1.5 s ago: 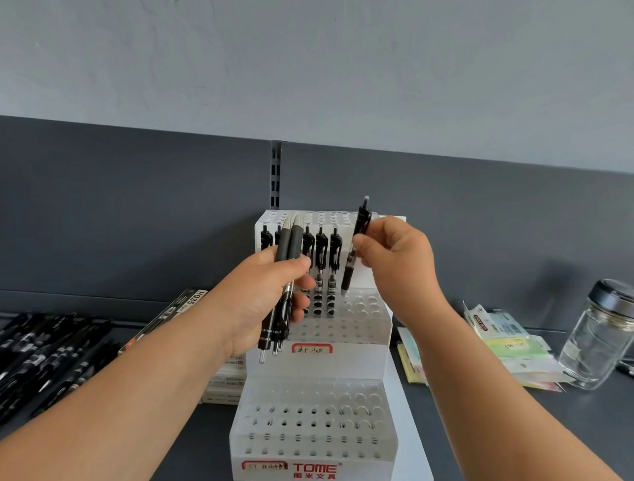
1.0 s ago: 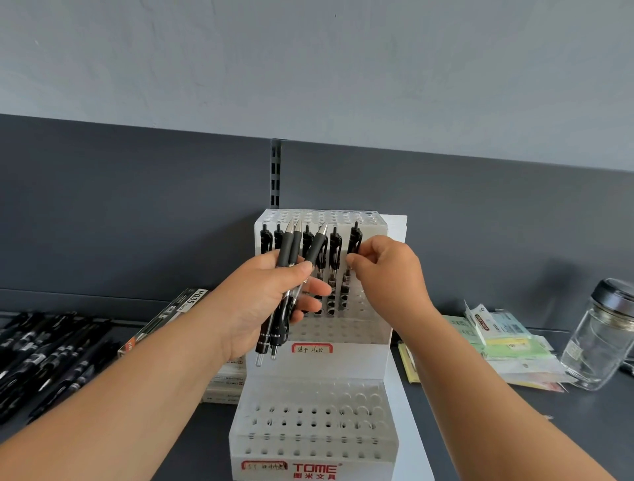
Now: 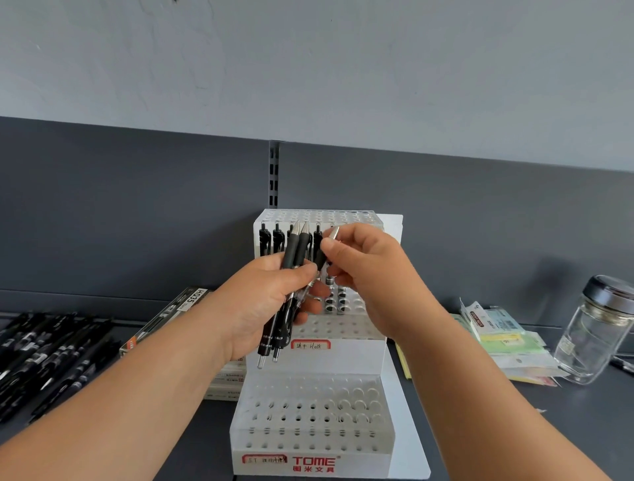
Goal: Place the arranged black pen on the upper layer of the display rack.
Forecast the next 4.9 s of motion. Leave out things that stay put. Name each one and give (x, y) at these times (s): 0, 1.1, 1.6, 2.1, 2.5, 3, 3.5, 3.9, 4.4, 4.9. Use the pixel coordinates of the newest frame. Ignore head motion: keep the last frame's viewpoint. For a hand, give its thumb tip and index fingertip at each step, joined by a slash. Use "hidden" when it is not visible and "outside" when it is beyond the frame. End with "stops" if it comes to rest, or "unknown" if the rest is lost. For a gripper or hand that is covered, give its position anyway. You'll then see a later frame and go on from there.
black click pen: (314, 273) (365, 237) (366, 239) (358, 255) (364, 252) stops
black click pen: (289, 290) (274, 281) (288, 280) (297, 285) (305, 284) (315, 276) (390, 227) (376, 252) (372, 258) (370, 258)
black click pen: (277, 295) (261, 288) (269, 286) (276, 289) (276, 289) (272, 293) (281, 301) (283, 298) (300, 280) (295, 253)
left hand: (318, 265)/(327, 267) (290, 250)/(300, 263) (300, 249)/(315, 256) (308, 255)/(316, 261) (313, 255)/(318, 258) (309, 237)/(305, 259) (296, 263)/(309, 276) (303, 261)/(313, 274) (300, 244)/(307, 247) (271, 233)/(281, 254)
right hand: (323, 241)/(322, 245) (361, 222)/(352, 217) (372, 226)/(366, 220) (361, 251)/(356, 252) (367, 253)/(365, 248) (318, 283)/(299, 260) (405, 205)/(399, 197) (386, 231)/(377, 233) (378, 239)/(375, 229) (286, 264)/(276, 239)

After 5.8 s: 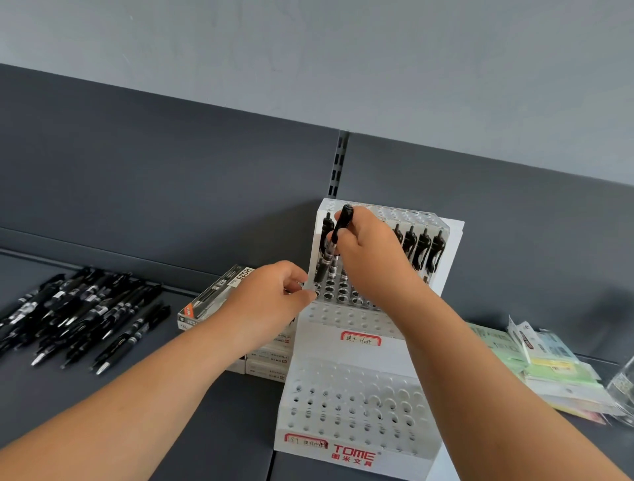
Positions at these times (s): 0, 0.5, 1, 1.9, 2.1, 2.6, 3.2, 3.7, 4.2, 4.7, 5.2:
black click pen: (334, 241) (325, 249) hidden hidden hidden hidden hidden hidden hidden hidden (322, 247)
black click pen: hidden hidden hidden hidden hidden hidden (128, 301) (111, 286) (213, 269) (265, 244) (221, 239)
black click pen: hidden hidden hidden hidden hidden hidden (117, 295) (97, 268) (153, 248) (195, 276) (148, 255)
black click pen: hidden hidden hidden hidden hidden hidden hidden hidden hidden (187, 290) (139, 268)
black click pen: hidden hidden hidden hidden hidden hidden (110, 283) (85, 255) (138, 235) (185, 246) (132, 223)
black click pen: hidden hidden hidden hidden hidden hidden (111, 293) (87, 269) (143, 248) (173, 292) (127, 272)
left hand: (315, 287)/(311, 272) (316, 287)/(311, 272) (266, 270)/(265, 252) (69, 295)/(81, 268) (82, 305)/(91, 290) (98, 309)/(105, 297) (87, 289)/(100, 283) (107, 257)/(124, 261) (165, 245)/(166, 245) (221, 267)/(220, 266) (172, 236)/(165, 239)
right hand: (345, 227)/(340, 234) (334, 246)/(333, 257) (308, 231)/(313, 219) (93, 307)/(128, 278) (115, 318)/(145, 314) (106, 306)/(127, 309) (99, 304)/(103, 288) (77, 274)/(97, 258) (204, 265)/(201, 245) (261, 240)/(266, 231) (204, 256)/(197, 228)

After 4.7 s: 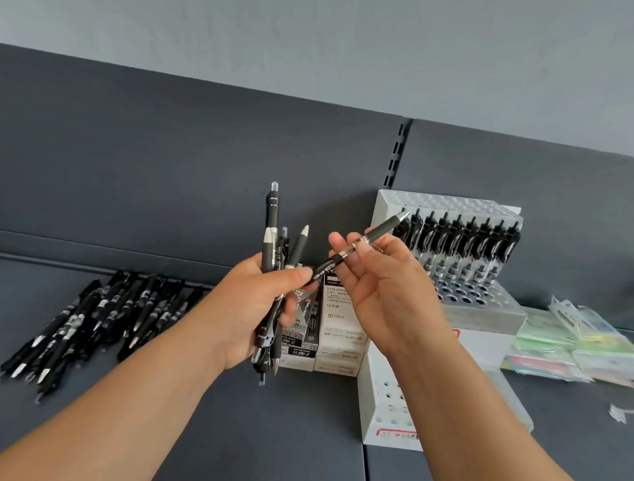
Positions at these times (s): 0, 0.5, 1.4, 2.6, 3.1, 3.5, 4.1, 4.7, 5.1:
black click pen: (355, 247) (299, 243) (438, 216) (423, 249) (428, 247) stops
black click pen: (284, 285) (236, 266) (321, 266) (383, 282) (456, 254) (427, 270) (476, 224) (430, 245) (435, 246)
black click pen: (279, 300) (228, 280) (313, 278) (378, 294) (396, 275) (403, 263) (400, 269) (400, 278) (434, 273)
black click pen: (270, 253) (216, 233) (304, 238) (369, 252) (388, 247) (388, 226) (383, 233) (392, 244) (424, 243)
black click pen: (266, 303) (217, 285) (301, 287) (361, 307) (372, 304) (381, 284) (376, 289) (376, 304) (399, 307)
left hand: (312, 273)/(308, 272) (258, 244)/(250, 247) (338, 243)/(339, 247) (405, 269)/(399, 271) (418, 266)/(410, 270) (420, 238)/(412, 251) (405, 229)/(401, 253) (406, 248)/(408, 263) (435, 247)/(439, 263)
right hand: (352, 244)/(360, 234) (287, 261)/(276, 232) (454, 190)/(440, 198) (426, 235)/(429, 238) (495, 229)/(503, 231) (444, 285)/(440, 275) (488, 204)/(493, 202) (437, 234)/(436, 241) (448, 232)/(443, 241)

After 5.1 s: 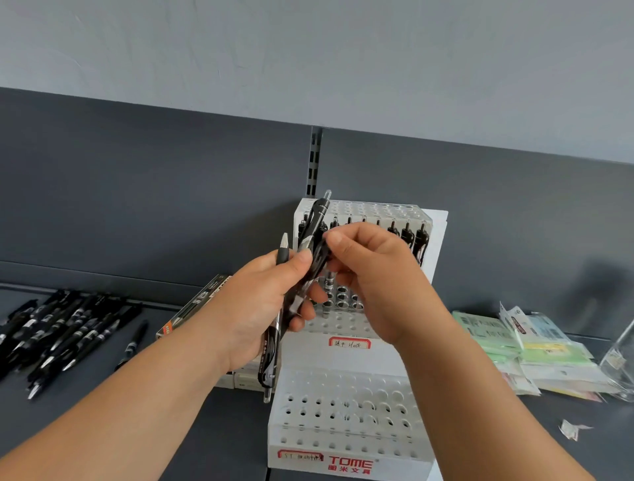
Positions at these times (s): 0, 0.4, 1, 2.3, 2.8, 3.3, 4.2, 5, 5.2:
black click pen: (308, 278) (323, 265) (357, 233) hidden (347, 257) stops
black click pen: (304, 248) (305, 246) (297, 240) (359, 238) (371, 244) (362, 254) stops
black click pen: (275, 315) (276, 312) (270, 303) (284, 307) (276, 301) (315, 294) (425, 224) (380, 256) (380, 257)
left hand: (313, 251)/(324, 268) (317, 259)/(325, 265) (305, 250)/(316, 258) (326, 259)/(334, 273) (294, 251)/(299, 268) (330, 248)/(343, 248) (351, 305)/(345, 274) (338, 310)/(344, 276) (337, 310)/(343, 278)
right hand: (329, 236)/(321, 245) (344, 235)/(345, 241) (372, 206)/(360, 206) (391, 206)/(384, 205) (382, 214)/(373, 209) (375, 232)/(378, 233) (451, 197)/(448, 186) (388, 238)/(387, 232) (385, 237)/(388, 239)

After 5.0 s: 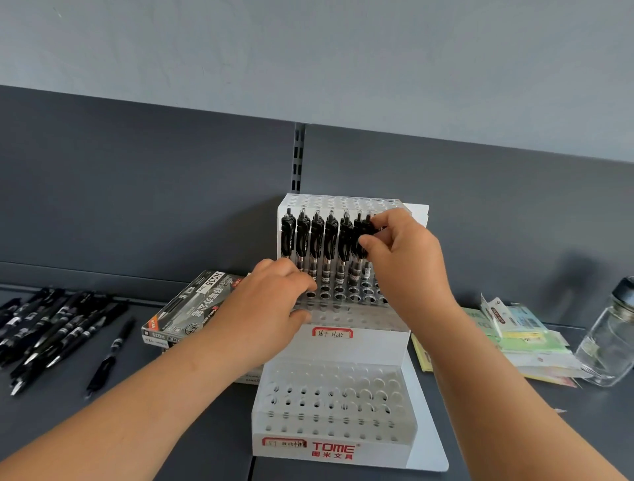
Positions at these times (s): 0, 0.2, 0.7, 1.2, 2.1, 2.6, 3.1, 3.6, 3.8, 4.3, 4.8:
black click pen: (111, 356) (111, 356) (111, 356) (111, 356) (111, 356) (112, 343) (83, 341) (71, 345) (67, 341) (74, 331) (66, 328)
bunch of black pens: hidden hidden hidden hidden (38, 340) (38, 340) (41, 336) (44, 326) (42, 315) (35, 299) (16, 296)
left hand: (320, 301)/(327, 268) (319, 301)/(325, 270) (321, 303)/(324, 267) (200, 287)/(187, 235) outside/(1, 282) (49, 328)/(57, 312) (55, 334)/(79, 307) (70, 320)/(77, 324) (71, 314)/(85, 311) (66, 302)/(74, 292) (50, 307)/(58, 288)
right hand: (368, 230)/(367, 224) (365, 229)/(368, 231) (361, 235)/(365, 236) (249, 263)/(266, 224) (38, 336)/(78, 299) (103, 345)/(115, 331) (65, 323)/(92, 320) (58, 328)/(57, 310) (56, 324)/(56, 298) (61, 311)/(64, 290) (53, 314)/(51, 291)

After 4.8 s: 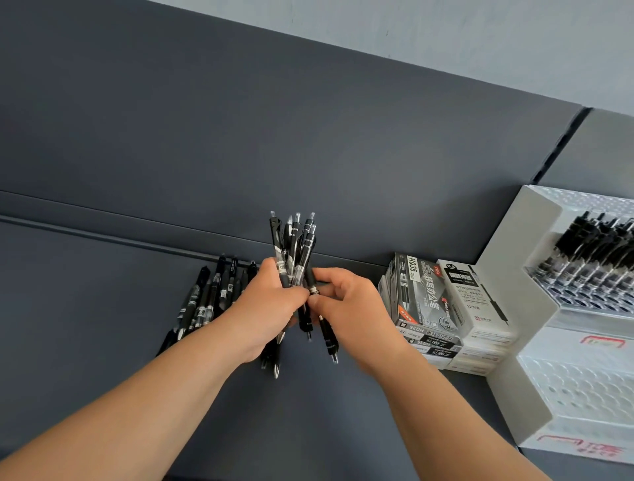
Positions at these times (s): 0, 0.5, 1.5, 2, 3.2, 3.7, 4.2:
black click pen: (320, 312) (398, 275) outside outside hidden hidden hidden
black click pen: (303, 260) (350, 235) (604, 256) outside outside outside outside
bunch of black pens: (289, 281) (342, 253) (617, 285) outside outside outside outside
left hand: (305, 291)/(304, 270) (354, 267)/(349, 249) (591, 293)/(578, 273) outside outside outside outside
right hand: (311, 298)/(302, 274) (390, 281)/(388, 256) outside outside outside outside outside

